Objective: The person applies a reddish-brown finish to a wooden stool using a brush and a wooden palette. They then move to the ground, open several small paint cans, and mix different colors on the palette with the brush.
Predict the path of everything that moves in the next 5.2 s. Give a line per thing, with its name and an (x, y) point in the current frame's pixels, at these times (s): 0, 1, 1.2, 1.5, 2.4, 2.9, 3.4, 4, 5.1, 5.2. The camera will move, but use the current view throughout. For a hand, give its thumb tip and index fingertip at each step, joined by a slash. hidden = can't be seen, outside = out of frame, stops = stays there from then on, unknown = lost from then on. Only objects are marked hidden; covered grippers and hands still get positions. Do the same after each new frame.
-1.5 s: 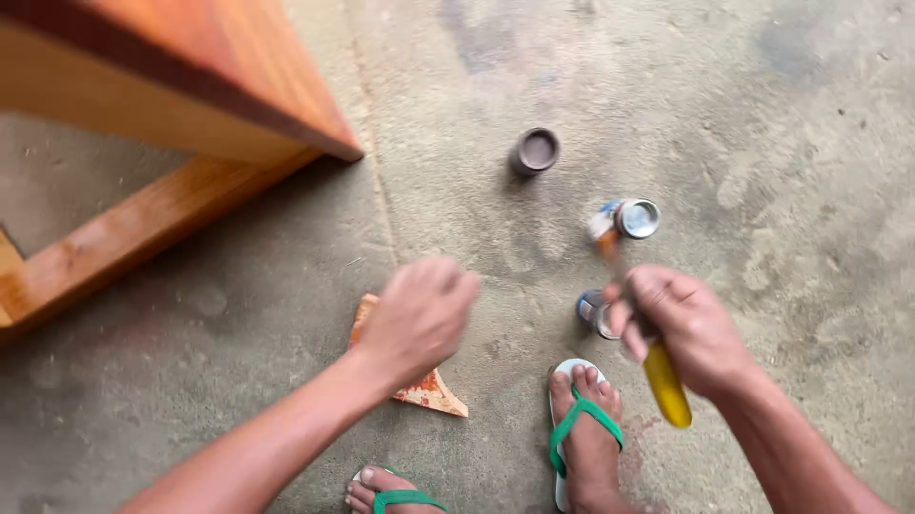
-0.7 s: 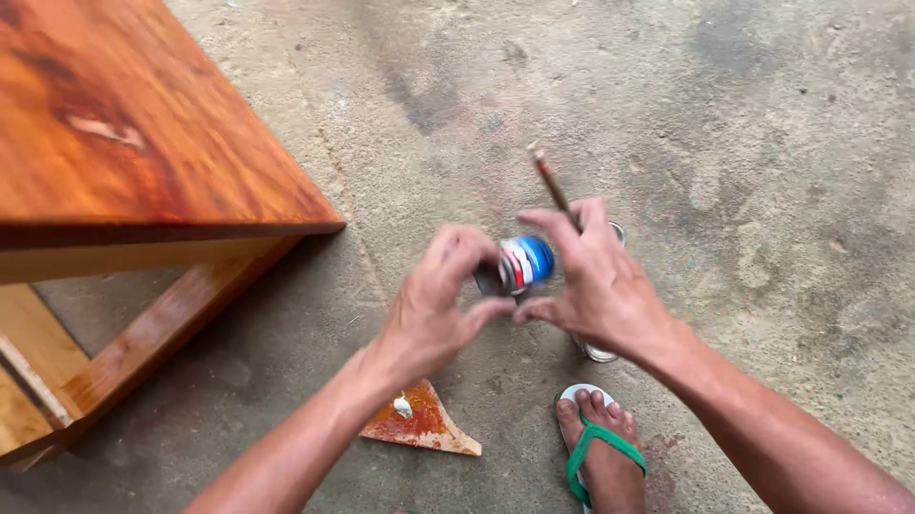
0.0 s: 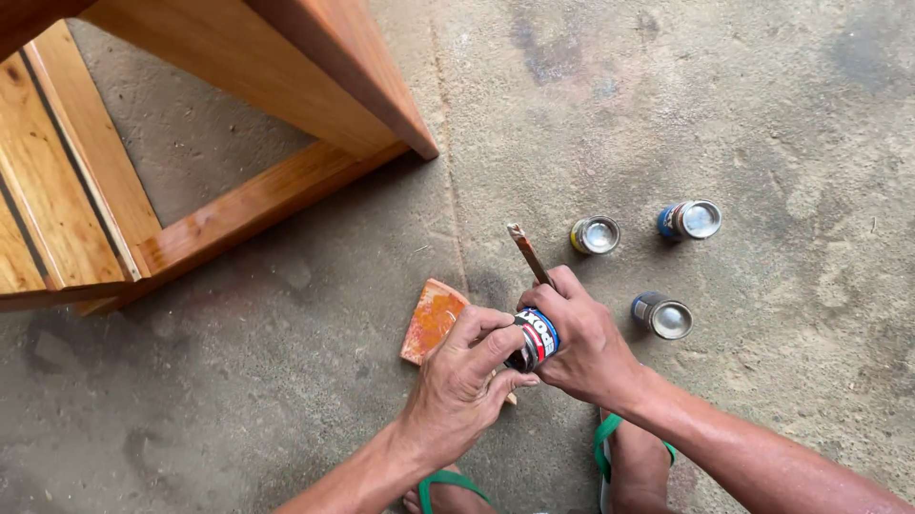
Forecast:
small blue-labelled epoxy can: (532, 338) (369, 360) (362, 363) (367, 361) (372, 363) (372, 363) (374, 363) (387, 392) (422, 412) (418, 414)
small round metal can lid: (516, 353) (364, 367) (358, 371) (361, 369) (316, 374) (324, 360) stops
yellow-handled putty knife: (550, 288) (463, 342) (457, 344) (452, 343) (453, 333) (533, 330) (524, 338) (549, 336) (540, 360) (540, 367)
left hand: (531, 382)/(527, 335) (355, 396)/(348, 349) (370, 390)/(331, 360) (368, 384)/(343, 369) (303, 397)/(311, 385) (332, 379)/(321, 365) (393, 372)/(349, 358) (410, 395)/(360, 372) (441, 399)/(397, 383) (438, 398)/(395, 386)
right hand: (514, 347)/(524, 304) (410, 367)/(414, 348) (405, 367)/(400, 349) (403, 364)/(395, 348) (415, 357)/(412, 342) (503, 330)/(495, 318) (516, 346)/(482, 333) (525, 341)/(513, 332) (491, 397)/(473, 379) (492, 402)/(469, 383)

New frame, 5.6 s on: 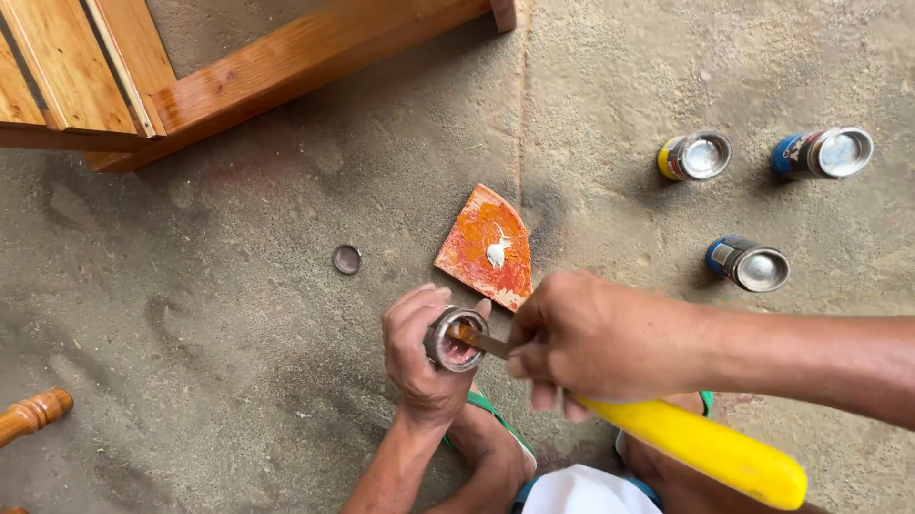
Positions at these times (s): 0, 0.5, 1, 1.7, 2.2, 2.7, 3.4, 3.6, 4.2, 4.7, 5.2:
small blue-labelled epoxy can: (456, 340) (439, 345) (455, 290) (451, 274) (419, 313) (414, 301) (447, 314) (434, 315) (426, 287) (496, 356) (526, 361)
yellow-handled putty knife: (600, 398) (598, 414) (602, 290) (607, 176) (579, 211) (600, 274) (642, 297) (601, 302) (601, 291) (600, 263) (602, 271)
left hand: (492, 313)/(440, 308) (492, 327)/(424, 313) (481, 283)/(450, 270) (461, 286)/(452, 254) (448, 357)/(439, 284) (456, 318)/(428, 259) (444, 317)/(434, 267) (455, 316)/(434, 286) (459, 283)/(405, 247) (513, 368)/(488, 314) (536, 385)/(521, 316)
right hand: (513, 366)/(536, 379) (512, 368)/(522, 367) (512, 292)/(516, 282) (538, 210)/(513, 211) (526, 282)/(477, 273) (510, 337)/(495, 275) (543, 361)/(505, 307) (515, 337)/(497, 324) (561, 303)/(550, 296) (578, 281)/(557, 262) (596, 301)/(557, 273)

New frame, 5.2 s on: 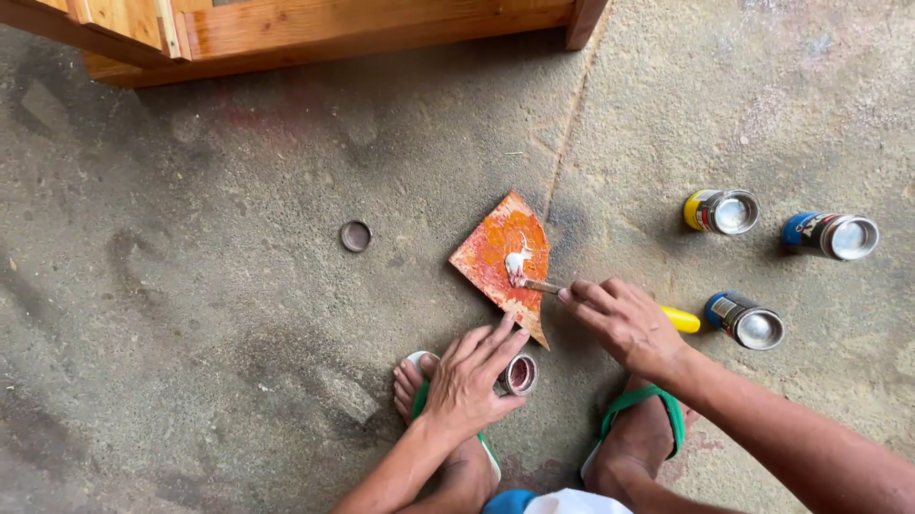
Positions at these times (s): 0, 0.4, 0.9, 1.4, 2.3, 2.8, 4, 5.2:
small blue-labelled epoxy can: (515, 374) (516, 377) (521, 380) (526, 382) (489, 360) (480, 361) (470, 368) (488, 332)
yellow-handled putty knife: (606, 301) (609, 314) (604, 320) (599, 327) (678, 346) (654, 329) (644, 394) (593, 371)
right hand: (594, 328)/(563, 294) (607, 333)/(573, 294) (441, 362)/(454, 329) (575, 316)/(585, 337) (596, 372)/(591, 368) (558, 371)/(573, 343) (545, 411)/(551, 370) (551, 369)/(554, 380)

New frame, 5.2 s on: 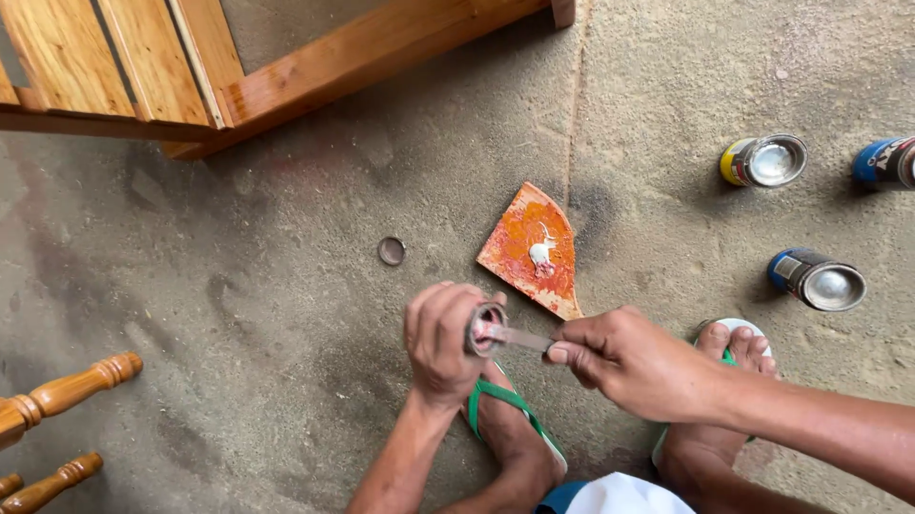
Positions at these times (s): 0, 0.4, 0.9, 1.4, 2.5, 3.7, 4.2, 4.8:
small blue-labelled epoxy can: (480, 328) (490, 316) (556, 369) (561, 375) (542, 371) (516, 342) (477, 362) (471, 359)
yellow-handled putty knife: (600, 356) (644, 312) (643, 270) (658, 296) (650, 307) (677, 305) (620, 304) (623, 356)
left hand: (504, 303)/(477, 298) (514, 309)/(480, 290) (559, 376)/(553, 339) (560, 390)/(559, 348) (558, 385)/(541, 345) (514, 355)/(496, 302) (536, 371)/(478, 320) (505, 343)/(461, 322)
right hand: (554, 358)/(563, 368) (618, 320)/(595, 300) (640, 296)/(594, 271) (655, 318)/(604, 289) (619, 305)/(628, 312) (570, 344)/(581, 339) (542, 365)/(550, 335) (535, 391)/(540, 337)

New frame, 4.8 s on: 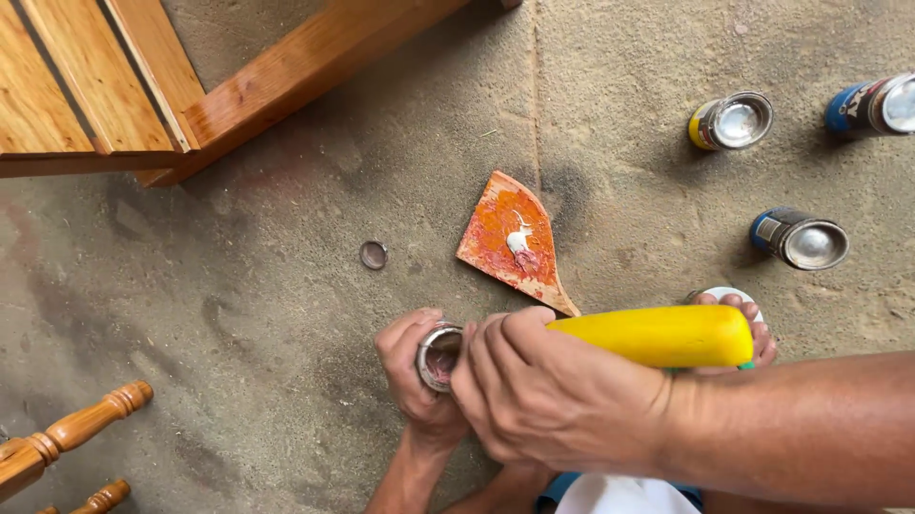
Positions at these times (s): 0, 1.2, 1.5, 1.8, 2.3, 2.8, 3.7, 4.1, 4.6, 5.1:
small blue-labelled epoxy can: (445, 358) (481, 322) (485, 336) (481, 334) (455, 300) (442, 292) (427, 211) (427, 211) (427, 211) (434, 203)
small round metal can lid: (373, 256) (373, 256) (373, 256) (373, 256) (373, 256) (373, 256) (373, 256) (373, 250) (414, 216) (429, 209)
yellow-handled putty knife: (586, 341) (629, 324) (644, 327) (594, 336) (641, 291) (629, 275) (634, 278) (646, 312) (666, 293) (682, 305)
left hand: (480, 338)/(430, 322) (481, 324)/(463, 281) (484, 324)/(479, 299) (499, 314)/(469, 304) (489, 295)/(438, 270) (476, 287)/(427, 267) (447, 234)/(379, 208) (393, 254)/(358, 237) (432, 233)/(401, 197) (434, 230)/(412, 196)
right hand: (503, 385)/(501, 331) (550, 350)/(549, 312) (561, 356)/(554, 342) (536, 348)/(551, 351) (613, 301)/(601, 287) (611, 289)/(589, 268) (592, 276)/(612, 283) (587, 282)/(611, 297) (608, 259)/(626, 295) (629, 270)/(645, 300)

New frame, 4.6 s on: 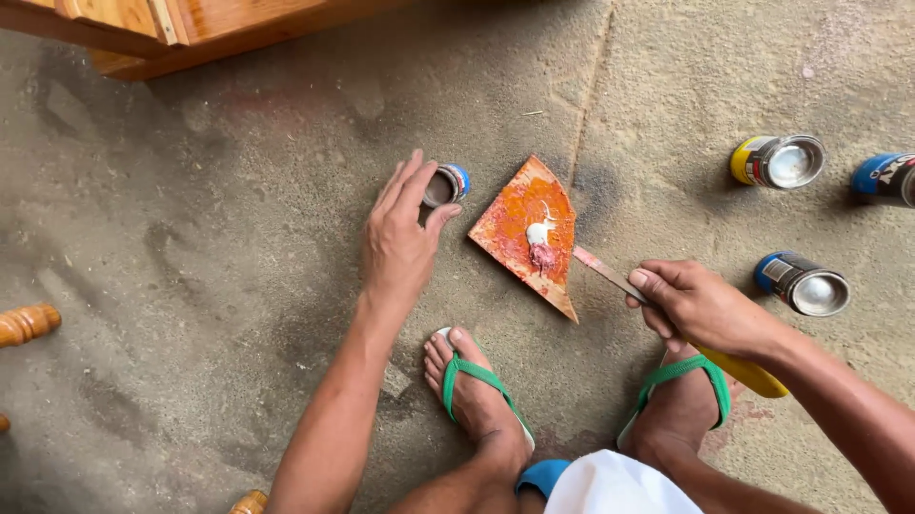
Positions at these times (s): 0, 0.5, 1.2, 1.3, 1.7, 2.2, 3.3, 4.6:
small blue-labelled epoxy can: (448, 184) (458, 180) (690, 178) stops
small round metal can lid: (437, 188) (451, 183) hidden hidden hidden (700, 179) stops
yellow-handled putty knife: (678, 318) (687, 332) (684, 318) (692, 315) (787, 291) (740, 234) (638, 271) (646, 260)
orange-stained wooden palette: (529, 233) (529, 233) (529, 233) (529, 233) (529, 233) (524, 237) (507, 236) (503, 236)
left hand: (453, 212)/(430, 165) (450, 208)/(434, 166) (513, 152)/(479, 102) (494, 177)/(459, 122) (662, 194)/(684, 157) (592, 286)/(476, 253) (525, 304)/(507, 269) (523, 309)/(499, 261)
right hand: (628, 275)/(634, 312) (643, 289)/(649, 321) (634, 293)/(650, 294) (645, 295)/(654, 294) (783, 276)/(769, 272) (727, 214)/(718, 211) (586, 260)/(584, 247) (607, 286)/(564, 262)

